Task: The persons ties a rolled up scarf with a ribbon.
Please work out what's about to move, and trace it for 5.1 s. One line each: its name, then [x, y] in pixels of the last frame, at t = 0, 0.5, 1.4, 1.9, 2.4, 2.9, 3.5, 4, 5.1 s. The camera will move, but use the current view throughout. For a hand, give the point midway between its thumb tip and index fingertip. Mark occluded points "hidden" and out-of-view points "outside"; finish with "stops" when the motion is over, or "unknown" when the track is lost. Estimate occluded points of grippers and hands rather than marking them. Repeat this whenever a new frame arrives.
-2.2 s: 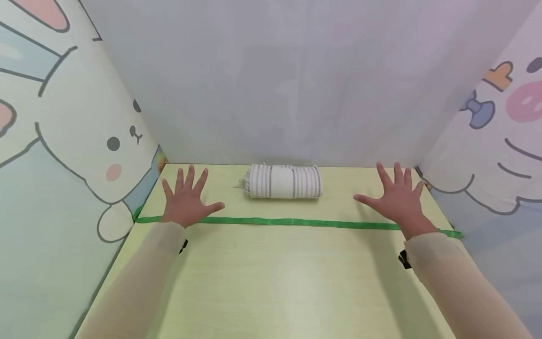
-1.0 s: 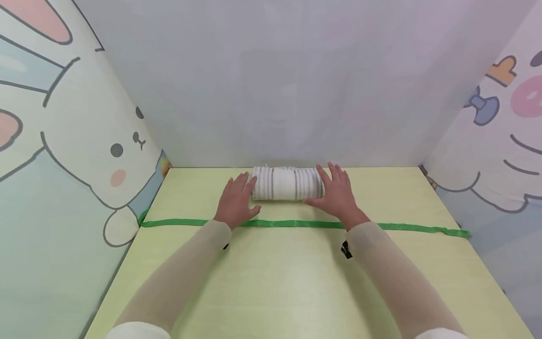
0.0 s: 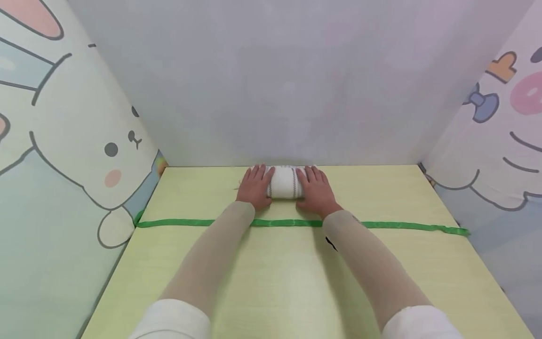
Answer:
left hand: [271, 183] [265, 184] [263, 184] [259, 179] [254, 176] [252, 176] [252, 174] [256, 181] [257, 170]
right hand: [299, 187] [304, 184] [306, 186] [304, 181] [301, 181] [301, 184] [304, 192] [307, 209] [321, 203]

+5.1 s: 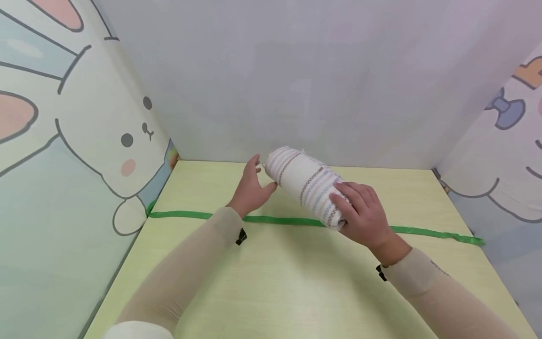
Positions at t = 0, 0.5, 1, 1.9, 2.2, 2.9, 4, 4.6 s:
rolled white striped scarf: [307, 186] [299, 190] [291, 199] [289, 208] [291, 213] [296, 215] [299, 219] [299, 221]
left hand: [268, 168] [276, 168] [273, 167] [278, 173] [284, 176] [290, 178] [294, 185] [294, 187]
right hand: [334, 205] [321, 213] [302, 229] [302, 239] [297, 248] [295, 251] [299, 254] [300, 259]

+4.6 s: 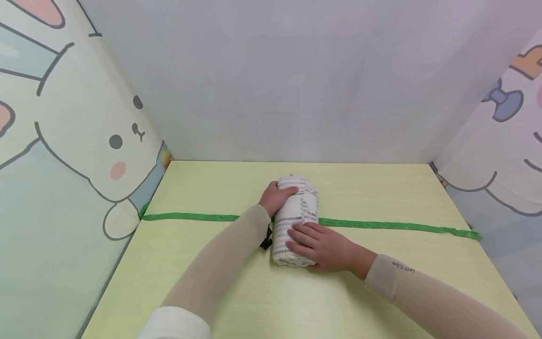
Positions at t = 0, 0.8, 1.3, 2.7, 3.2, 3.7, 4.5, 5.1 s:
green ribbon: [323, 222] [323, 222] [323, 222] [269, 218] [269, 214] [269, 211] [271, 207] [273, 207]
left hand: [290, 186] [275, 189] [272, 211] [260, 220] [258, 212] [261, 207] [265, 204] [268, 217]
right hand: [297, 259] [311, 221] [322, 215] [331, 220] [330, 213] [328, 211] [326, 201] [323, 216]

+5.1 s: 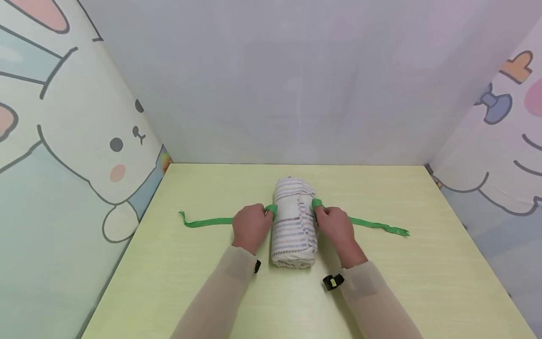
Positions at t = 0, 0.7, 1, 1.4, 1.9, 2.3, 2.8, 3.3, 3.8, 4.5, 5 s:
green ribbon: [272, 208] [272, 206] [273, 203] [274, 202] [271, 214] [270, 209] [275, 206] [279, 205] [278, 196] [285, 197] [291, 195]
left hand: [268, 218] [277, 212] [279, 207] [280, 202] [272, 202] [264, 198] [269, 195] [275, 195] [283, 194] [292, 195] [298, 194]
right hand: [321, 216] [320, 212] [321, 199] [319, 199] [320, 198] [320, 196] [320, 195] [317, 197] [310, 200] [298, 200] [292, 205]

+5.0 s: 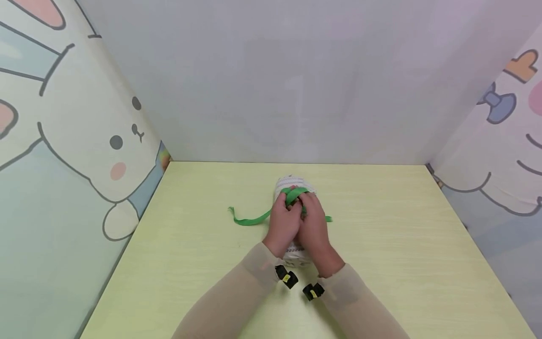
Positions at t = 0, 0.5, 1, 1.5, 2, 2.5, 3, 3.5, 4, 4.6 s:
green ribbon: [293, 194] [294, 195] [292, 196] [294, 202] [295, 203] [294, 203] [293, 203] [293, 205] stops
left hand: [300, 193] [300, 198] [297, 199] [284, 201] [273, 200] [262, 196] [254, 191] [237, 186] [222, 192] [203, 196]
right hand: [294, 204] [294, 203] [295, 200] [309, 197] [320, 197] [325, 194] [333, 193] [346, 192] [357, 199] [375, 202]

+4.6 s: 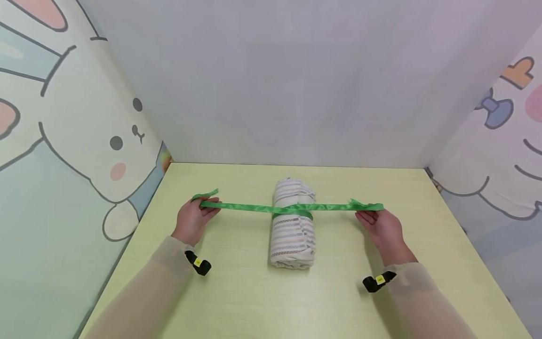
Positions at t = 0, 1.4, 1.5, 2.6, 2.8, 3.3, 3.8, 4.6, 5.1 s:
left hand: [203, 197] [191, 212] [192, 214] [208, 201] [233, 200] [266, 204] [277, 217] [275, 214] [270, 216]
right hand: [374, 205] [392, 217] [391, 221] [371, 201] [345, 202] [317, 207] [309, 210] [314, 210] [319, 214]

